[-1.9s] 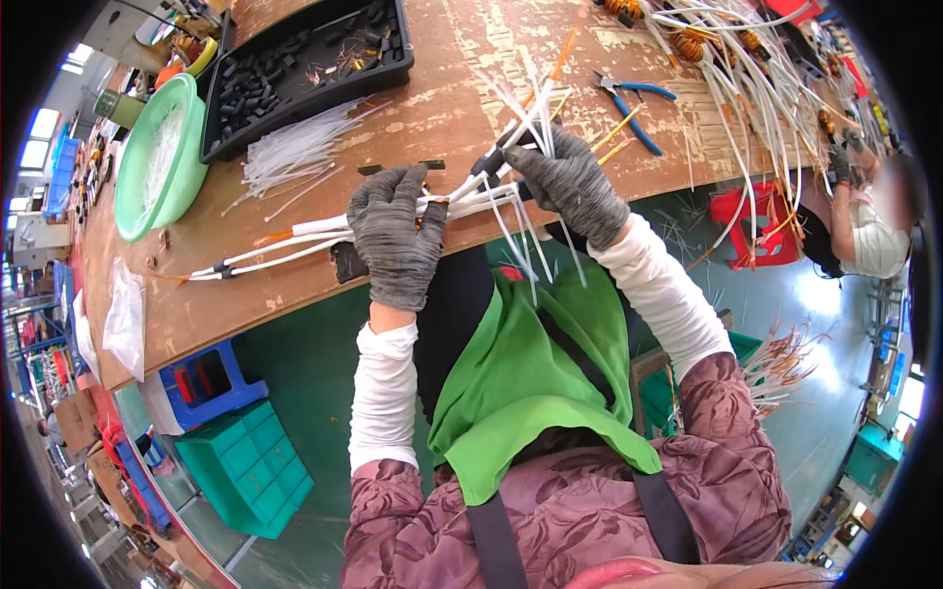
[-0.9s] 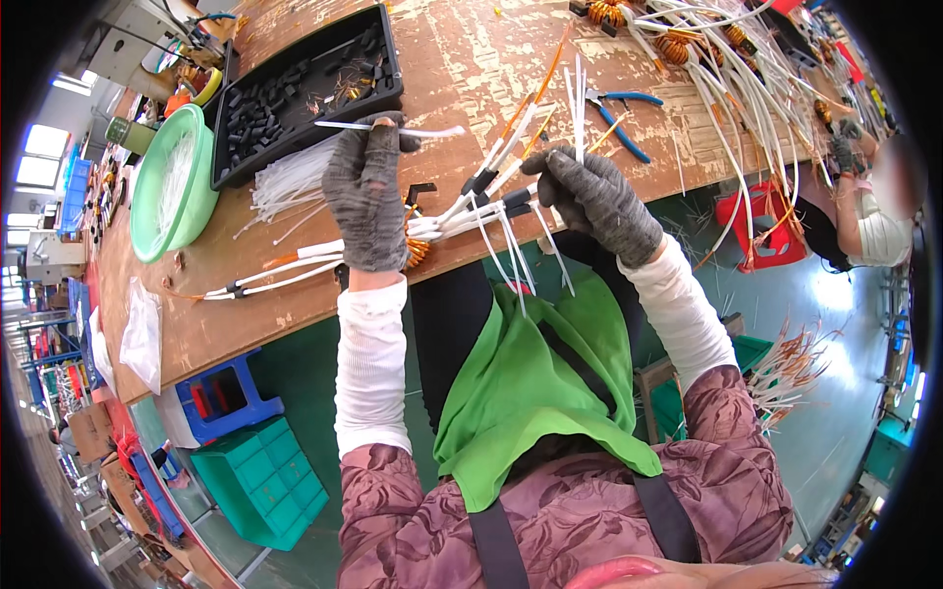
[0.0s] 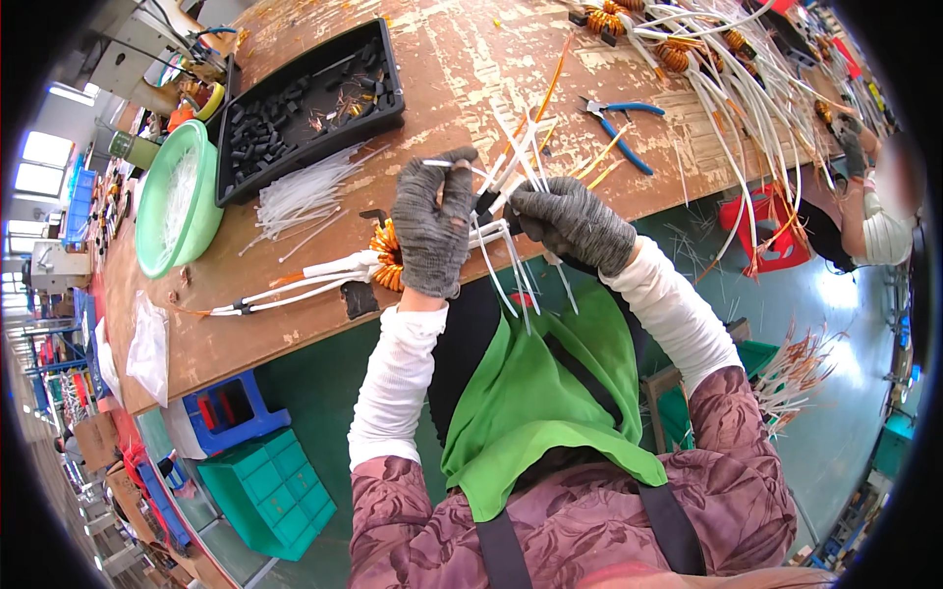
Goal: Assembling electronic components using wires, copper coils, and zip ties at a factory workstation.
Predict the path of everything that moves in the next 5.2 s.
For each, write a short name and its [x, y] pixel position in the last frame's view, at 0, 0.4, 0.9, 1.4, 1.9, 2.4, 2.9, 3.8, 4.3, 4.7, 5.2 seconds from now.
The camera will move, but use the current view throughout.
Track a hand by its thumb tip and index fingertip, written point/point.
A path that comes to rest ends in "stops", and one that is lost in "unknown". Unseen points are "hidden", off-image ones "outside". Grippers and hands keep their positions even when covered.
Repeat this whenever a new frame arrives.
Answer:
copper coil with black-banded white leads: [393, 255] [393, 255] [395, 255] [397, 250] [400, 254] [404, 250] [404, 250] [403, 254] [355, 257] [349, 226] [375, 204]
blue-handled cutters: [614, 124] [614, 124] [614, 124] [614, 124] [614, 124] [614, 124] [614, 124] [704, 129] [744, 159] [684, 146] [567, 149]
small bunch of white zip ties: [530, 155] [531, 160] [539, 164] [539, 173] [529, 233] [479, 286] [289, 188] hidden hidden hidden hidden
white zip tie: [457, 166] [492, 208] [504, 208] [508, 214] [530, 286] [547, 266] [565, 246] [524, 242] [471, 153] [446, 114] [456, 118]
bunch of white zip tie tails: [513, 272] [513, 272] [513, 272] [513, 272] [513, 272] [513, 272] [513, 272] [498, 277] [408, 156] [397, 131] [397, 129]
left hand: [459, 166]/[464, 158] [472, 200]/[468, 179] [485, 202]/[481, 187] [502, 215]/[502, 200] [512, 207]/[514, 184] [553, 270]/[558, 232] [276, 196]/[264, 173] [412, 288]/[391, 221] [363, 298]/[355, 220] [349, 268]/[349, 209] [392, 198]/[365, 143]
right hand: [521, 195]/[514, 216] [529, 201]/[513, 216] [529, 201]/[530, 219] [521, 216]/[520, 221] [510, 289]/[510, 281] [505, 297]/[475, 256] [645, 163]/[660, 105] [708, 130]/[694, 118] [735, 183]/[709, 148] [677, 185]/[654, 145] [568, 186]/[552, 155]

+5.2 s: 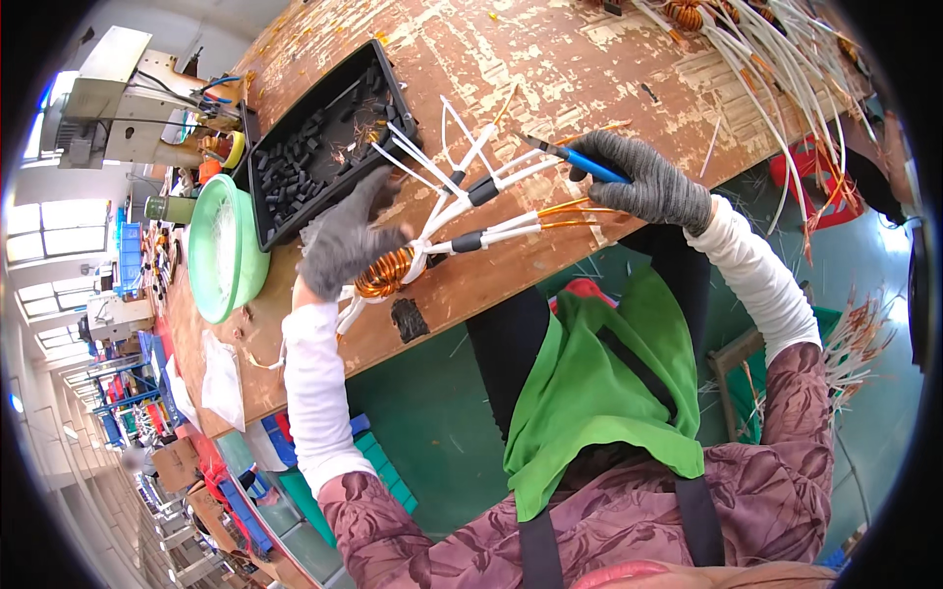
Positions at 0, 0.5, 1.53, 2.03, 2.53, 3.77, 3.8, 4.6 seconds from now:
blue-handled cutters: [581, 161] [570, 154] [530, 163] [533, 173] [512, 174] [505, 152] [504, 152] [485, 173]
white zip tie: [469, 135] [462, 131] [453, 128] [448, 124] [447, 126] [419, 126] [419, 123] [425, 122]
bunch of white zip tie tails: [413, 159] [436, 153] [446, 164] [453, 166] [454, 167] [439, 164] [439, 161] [452, 165]
left hand: [418, 235]/[387, 174] [494, 155]/[499, 156] [464, 119]/[484, 142] [463, 114]/[481, 134] [453, 109]/[473, 130] [424, 107]/[441, 124] [420, 106]/[437, 122] [438, 133]/[442, 122]
right hand: [596, 190]/[575, 157] [615, 170]/[590, 130] [577, 164]/[547, 135] [582, 176]/[553, 154] [553, 171]/[526, 151] [550, 152]/[522, 135] [550, 152]/[521, 134] [526, 163]/[498, 148]

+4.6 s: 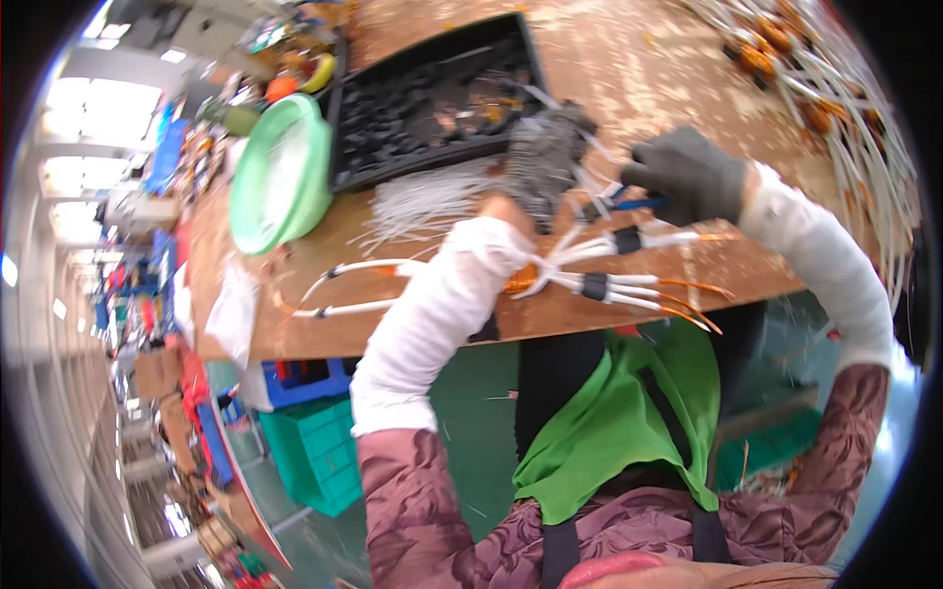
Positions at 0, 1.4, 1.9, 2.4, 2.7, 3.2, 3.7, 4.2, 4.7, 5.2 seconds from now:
copper coil with black-banded white leads: [519, 275] [514, 284] [530, 300] [549, 296] [516, 288] [523, 301] stops
blue-handled cutters: [622, 202] [789, 197] [804, 217] stops
white zip tie: hidden hidden hidden hidden hidden hidden [424, 219] [345, 186] [653, 293] [565, 303]
left hand: [580, 139]/[588, 130] [511, 306]/[530, 279] [555, 307]/[549, 263] [578, 257]/[572, 250] [607, 252]/[607, 226] [555, 249]/[552, 209] [402, 225]/[403, 219] [327, 175]/[330, 173] [663, 309]/[666, 286] [570, 305]/[576, 288]
right hand: [654, 205]/[636, 180] [797, 215]/[814, 190] [712, 274]/[716, 254] [676, 269]/[688, 254] [705, 275]/[714, 268] [725, 252]/[714, 236] [772, 274]/[780, 243] [764, 287]/[773, 266] [688, 372]/[657, 366] [657, 350]/[652, 330]

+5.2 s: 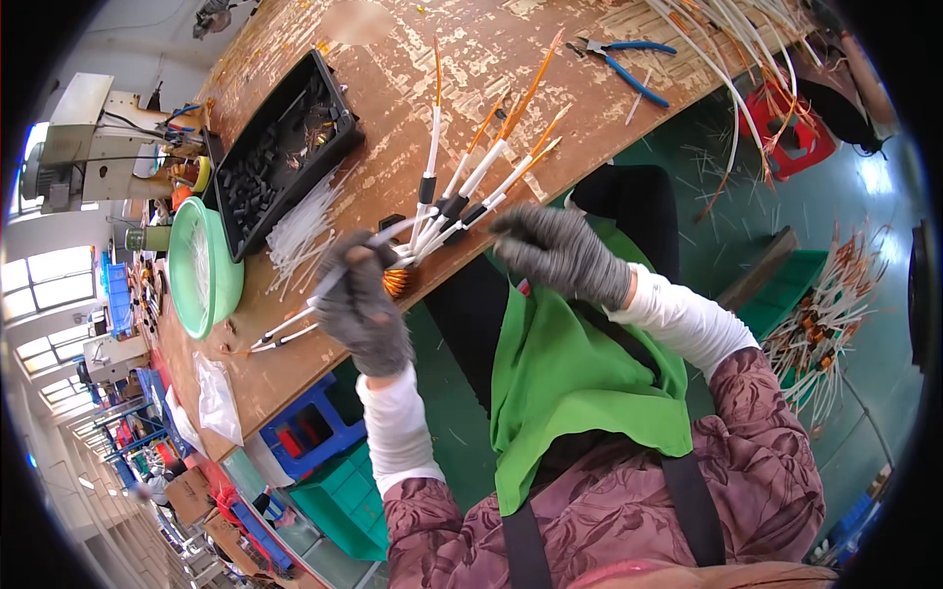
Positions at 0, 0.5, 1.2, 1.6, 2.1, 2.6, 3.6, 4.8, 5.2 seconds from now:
copper coil with black-banded white leads: [392, 275] [368, 260] [372, 272] [376, 271] [376, 272] [371, 277] [377, 270] stops
blue-handled cutters: [620, 60] [620, 60] [620, 60] [620, 60] [620, 60] [620, 60] [669, 9] [507, 159] [609, 46]
white zip tie: [361, 253] [417, 176] [464, 215] [467, 206] [476, 211] [499, 250] [403, 191] [408, 168] hidden
left hand: [360, 252]/[371, 238] [427, 169]/[439, 166] [457, 218]/[445, 200] [482, 231]/[484, 219] [489, 241]/[493, 220] [443, 236]/[409, 206] [439, 186]/[449, 176] [444, 174]/[454, 161] [185, 268]/[162, 269]
right hand: [505, 255]/[498, 241] [490, 192]/[476, 207] [491, 206]/[486, 226] [498, 210]/[495, 229] [497, 261]/[493, 259] [580, 220]/[580, 216] [657, 20]/[653, 8] [532, 140]/[506, 123] [632, 51]/[603, 22]

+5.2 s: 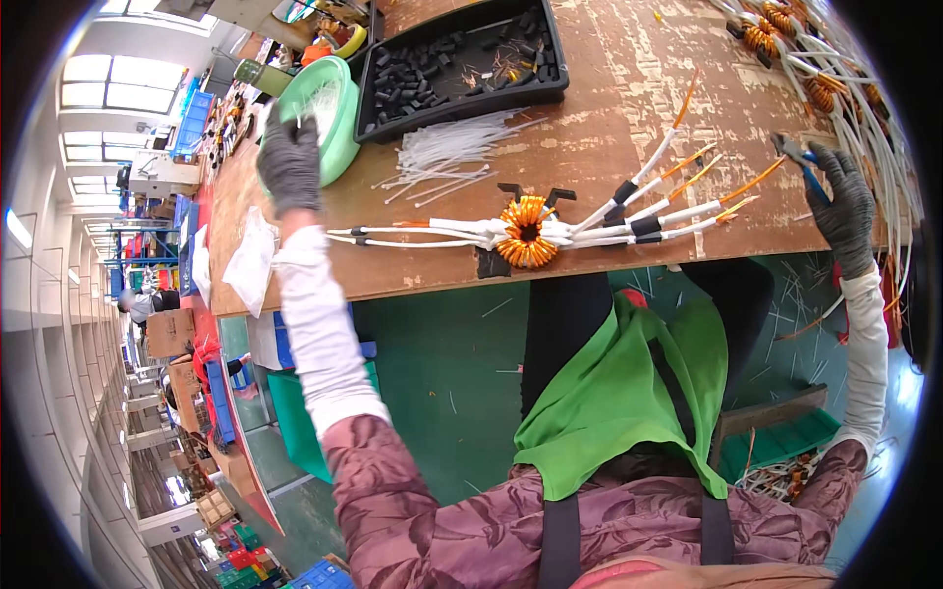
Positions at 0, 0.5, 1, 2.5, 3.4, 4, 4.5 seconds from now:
copper coil with black-banded white leads: [528, 231] [528, 231] [530, 236] outside outside stops
copper coil with long white leads: [822, 91] [822, 91] [822, 91] [822, 91] [825, 92] hidden [831, 382]
left hand: [316, 115]/[286, 105] [485, 255]/[459, 180] [506, 284]/[479, 220] outside [509, 67]/[527, 39] [611, 35]/outside [610, 384]/[651, 304]
right hand: [818, 180]/[813, 146] [832, 119]/[831, 101] [688, 272]/[662, 189] [708, 50]/[700, 74] [778, 54]/[794, 68] unknown

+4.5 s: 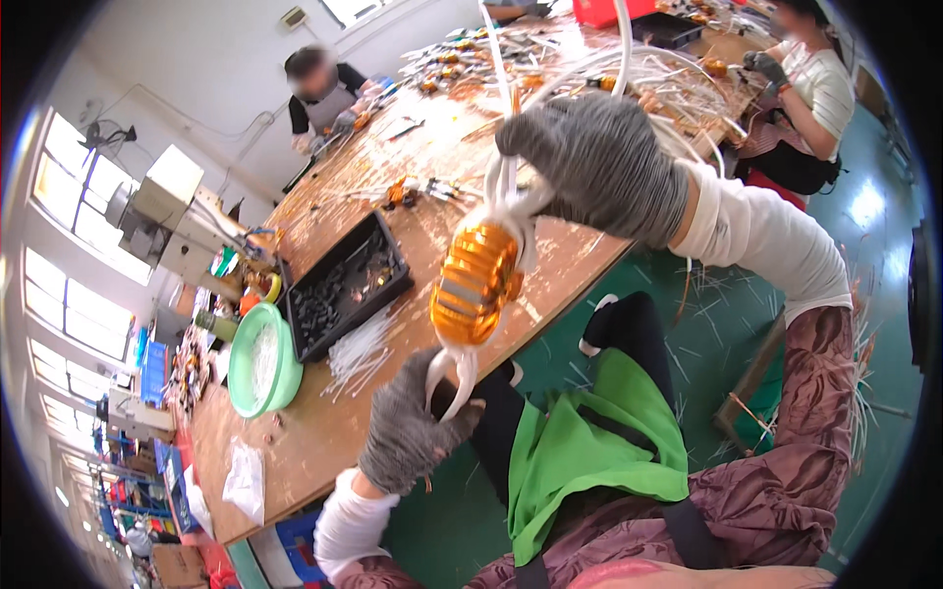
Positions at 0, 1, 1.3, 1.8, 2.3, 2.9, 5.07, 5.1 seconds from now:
copper coil with long white leads: [476, 283] [462, 341] [463, 345] [461, 349] [460, 350] [458, 355] [449, 377] [444, 384]
blue-handled cutters: [590, 197] [590, 197] [590, 197] [590, 197] [605, 155] [528, 296] [563, 190] [563, 190]
left hand: [481, 410]/[454, 345] [484, 373]/[477, 351] [483, 370]/[472, 349] [483, 375]/[471, 354] [486, 373]/[470, 351] [482, 378]/[468, 358] [466, 402]/[454, 362] [461, 410]/[452, 369]
right hand: [527, 200]/[519, 142] [525, 318]/[534, 308] [499, 387]/[513, 345] [606, 220]/[612, 176] [614, 178]/[618, 166] [560, 324]/[546, 305] [522, 354]/[471, 311] [523, 358]/[471, 318]

